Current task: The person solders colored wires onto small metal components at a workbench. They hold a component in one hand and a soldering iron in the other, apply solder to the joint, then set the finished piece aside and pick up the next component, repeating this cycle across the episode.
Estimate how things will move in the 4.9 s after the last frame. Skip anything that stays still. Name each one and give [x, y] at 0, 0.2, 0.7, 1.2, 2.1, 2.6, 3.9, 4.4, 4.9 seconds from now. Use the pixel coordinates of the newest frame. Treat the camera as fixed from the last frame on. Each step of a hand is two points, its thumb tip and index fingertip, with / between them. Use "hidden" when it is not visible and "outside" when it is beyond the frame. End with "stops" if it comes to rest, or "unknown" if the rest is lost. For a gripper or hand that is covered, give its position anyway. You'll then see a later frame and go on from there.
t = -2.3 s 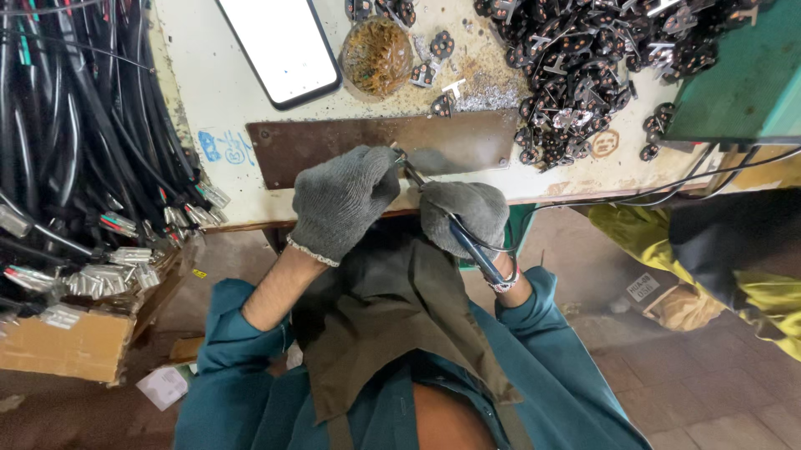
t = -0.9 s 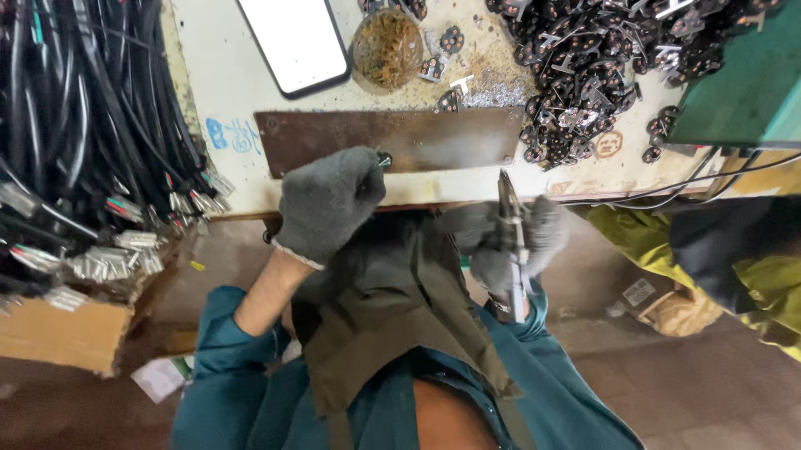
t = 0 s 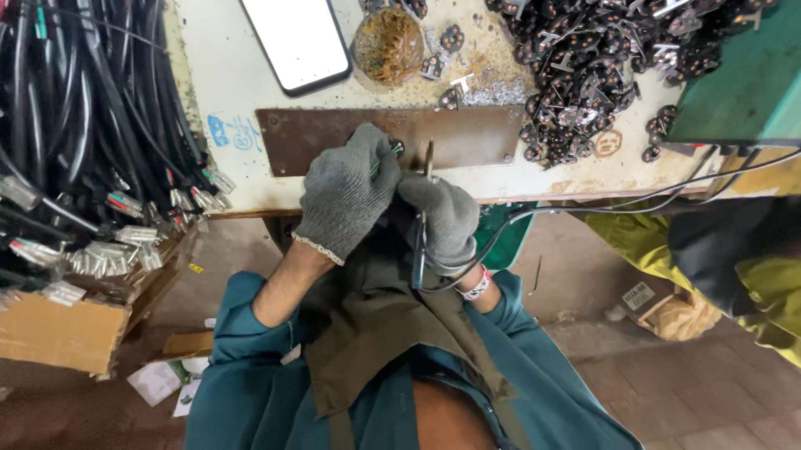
blue-handled soldering iron: [422, 219] [447, 222] [435, 216] [480, 201] [478, 198] [458, 206] [451, 191] [466, 217] [447, 228]
small round black component with metal tab: [397, 148] [392, 145] [389, 137] [401, 149] [345, 25] [362, 140] [404, 154] stops
black cable with red and green wires: [377, 166] [375, 167] [387, 178] [402, 180] [374, 65] [375, 169] [398, 155] hidden hidden
left hand: [389, 152]/[380, 152] [389, 155]/[379, 151] [380, 184]/[382, 170] [396, 187]/[394, 177] [366, 71]/[358, 67] [372, 168]/[366, 159] [391, 168]/[388, 150] [392, 159]/[390, 146] [401, 162]/[391, 155]
right hand: [396, 204]/[406, 192] [402, 202]/[418, 190] [415, 193]/[413, 183] [425, 188]/[452, 160] [432, 168]/[450, 167] [421, 171]/[447, 168] [405, 176]/[433, 151] [425, 187]/[448, 168] [421, 206]/[427, 197]

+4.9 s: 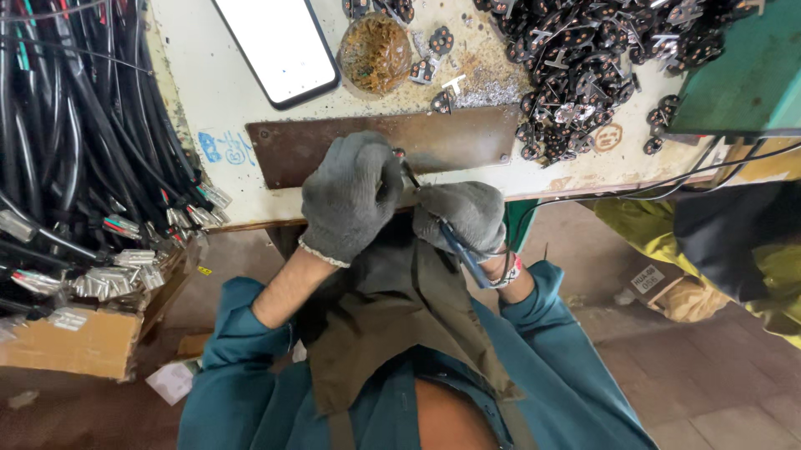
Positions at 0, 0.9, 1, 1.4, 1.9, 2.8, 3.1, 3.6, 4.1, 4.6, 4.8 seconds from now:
blue-handled soldering iron: [447, 229] [453, 221] [457, 219] [453, 219] [456, 213] [464, 172] [423, 221] [488, 193] [450, 179] [490, 187] [487, 178]
left hand: [397, 165]/[386, 158] [395, 165]/[389, 156] [392, 170]/[389, 157] [395, 169]/[389, 157] [394, 173]/[389, 158] [397, 158]/[393, 153] [394, 163]/[391, 155] [390, 174]/[389, 162] [361, 189]/[348, 160] [385, 237]/[401, 208] [188, 137]/[152, 113]
right hand: [420, 207]/[425, 198] [427, 204]/[432, 192] [429, 208]/[429, 192] [422, 195]/[429, 191] [424, 193]/[437, 181] [440, 161]/[450, 133] [421, 187]/[418, 164] [460, 170]/[468, 161] [407, 159]/[436, 143] [460, 142]/[489, 133] [448, 146]/[482, 138]

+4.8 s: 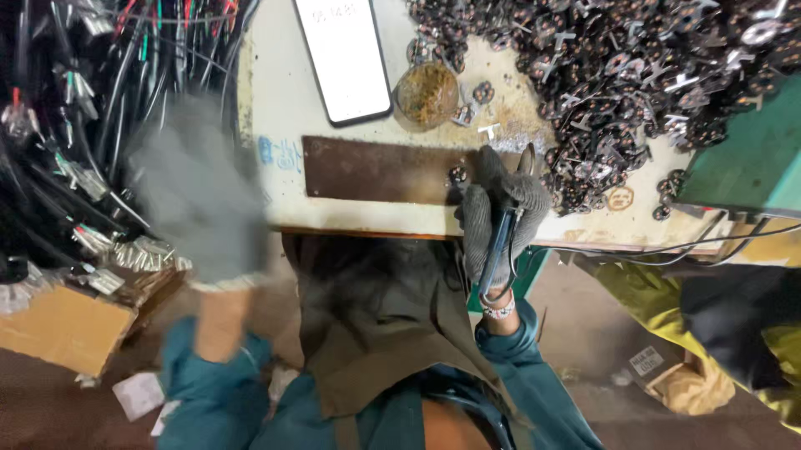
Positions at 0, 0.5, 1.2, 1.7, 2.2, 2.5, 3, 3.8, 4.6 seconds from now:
blue-handled soldering iron: [507, 222] [504, 219] [477, 255] [482, 243] [468, 277] [528, 250] [479, 246] [484, 262] [476, 256]
black cable with red and green wires: hidden hidden hidden hidden [288, 145] [436, 245] [408, 223] [415, 225] [413, 227]
left hand: [260, 142]/[236, 117] [94, 203]/[80, 193] [386, 245]/[394, 234] [360, 216]/[368, 221] [313, 179]/[345, 175] [410, 257]/[408, 245] [398, 238]/[402, 226] stops
right hand: [474, 189]/[506, 186] [472, 191]/[505, 184] [462, 211]/[469, 204] [424, 230]/[437, 204] [422, 247]/[428, 230] [455, 210]/[460, 206] [434, 237]/[435, 215] [418, 236]/[427, 224] [415, 242]/[432, 222]

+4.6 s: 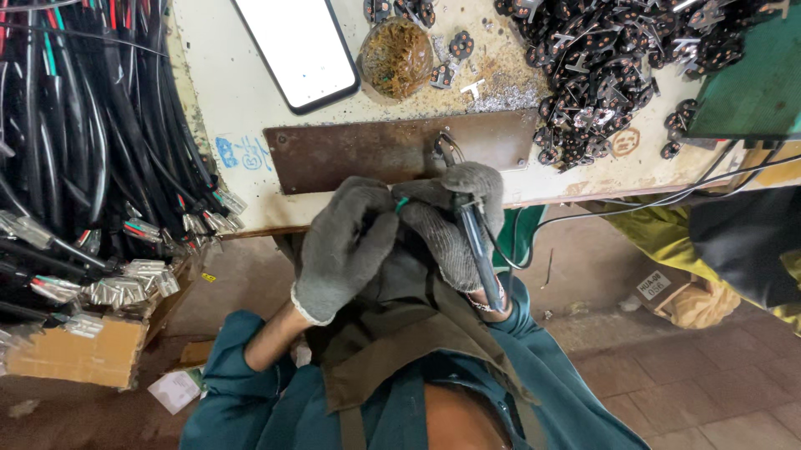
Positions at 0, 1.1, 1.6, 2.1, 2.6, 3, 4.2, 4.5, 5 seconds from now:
blue-handled soldering iron: [471, 225] [485, 215] [479, 197] [496, 193] [480, 227] [466, 226] [468, 229] [456, 228] [458, 230]
small round black component with metal tab: [443, 146] [443, 146] [443, 146] [448, 138] [403, 153] stops
black cable with red and green wires: [399, 205] [413, 207] [352, 127] [380, 171] [397, 164] [400, 165] hidden hidden hidden
left hand: [389, 221]/[384, 204] [402, 217]/[401, 207] [375, 111]/[364, 111] [374, 166]/[369, 165] [394, 174]/[390, 160] [396, 181]/[389, 163] [404, 183]/[399, 160] stops
right hand: [404, 220]/[419, 196] [421, 209]/[435, 193] [439, 165]/[480, 152] [460, 161]/[490, 152] [440, 217]/[455, 190] [443, 219]/[442, 196] [438, 210]/[440, 205] [432, 205]/[439, 198] [433, 205]/[442, 197]

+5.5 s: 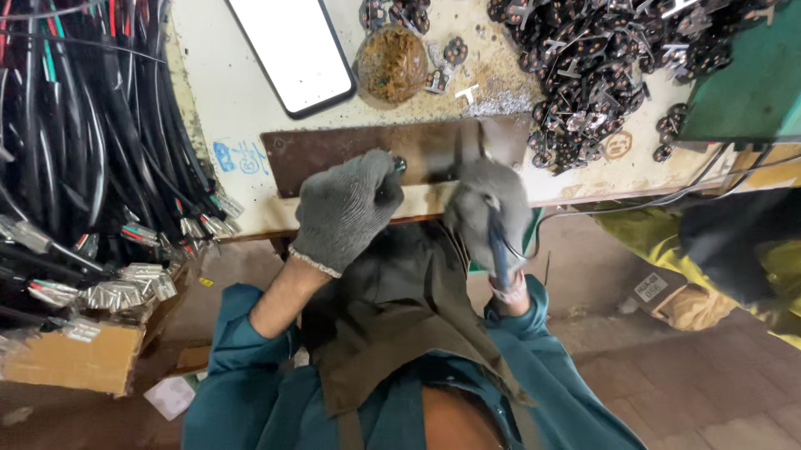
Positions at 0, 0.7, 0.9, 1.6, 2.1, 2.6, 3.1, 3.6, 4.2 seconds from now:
blue-handled soldering iron: [494, 219] [460, 199] [426, 241] [461, 239] [473, 218] [485, 222] [488, 210] [450, 210] [452, 206]
small round black component with metal tab: [398, 165] [400, 167] [398, 162] [396, 167] [401, 166] [384, 151] [333, 78] hidden hidden
black cable with red and green wires: hidden hidden [382, 183] [396, 183] [404, 187] [393, 176] [339, 96] [375, 140] [403, 174]
left hand: [393, 176]/[380, 182] [396, 183]/[382, 175] [395, 169]/[381, 173] [393, 207]/[394, 190] [397, 198]/[396, 196] [389, 179]/[380, 170] [379, 114]/[368, 110] [386, 196]/[386, 182] [397, 187]/[393, 171]
right hand: [482, 206]/[487, 197] [418, 173]/[433, 158] [408, 222]/[414, 209] [418, 206]/[423, 201] [421, 207]/[461, 173] [438, 185]/[461, 185] [442, 182]/[465, 176] [407, 188]/[434, 177] [408, 195]/[418, 166]

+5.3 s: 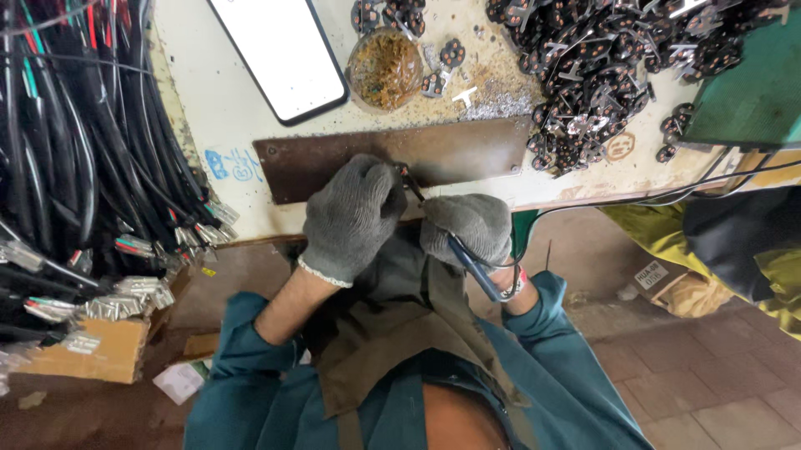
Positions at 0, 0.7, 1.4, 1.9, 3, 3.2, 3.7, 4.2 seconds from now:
blue-handled soldering iron: [453, 241] [463, 232] [453, 236] [460, 222] [516, 144] [532, 157] [516, 126] [436, 213]
small round black component with metal tab: [402, 170] [403, 167] [405, 173] [404, 169] [382, 160] stops
left hand: [398, 187]/[391, 175] [400, 187]/[393, 176] [400, 192]/[390, 175] [398, 181]/[390, 174] [376, 170]/[370, 171] [377, 177]/[370, 174] [372, 171]/[367, 170] [376, 178]/[370, 176]
right hand: [434, 217]/[433, 210] [441, 214]/[441, 201] [423, 216]/[427, 208] [437, 188]/[449, 207] [497, 85]/[521, 79] [515, 101]/[537, 93] [480, 80]/[514, 64] [428, 192]/[413, 170]

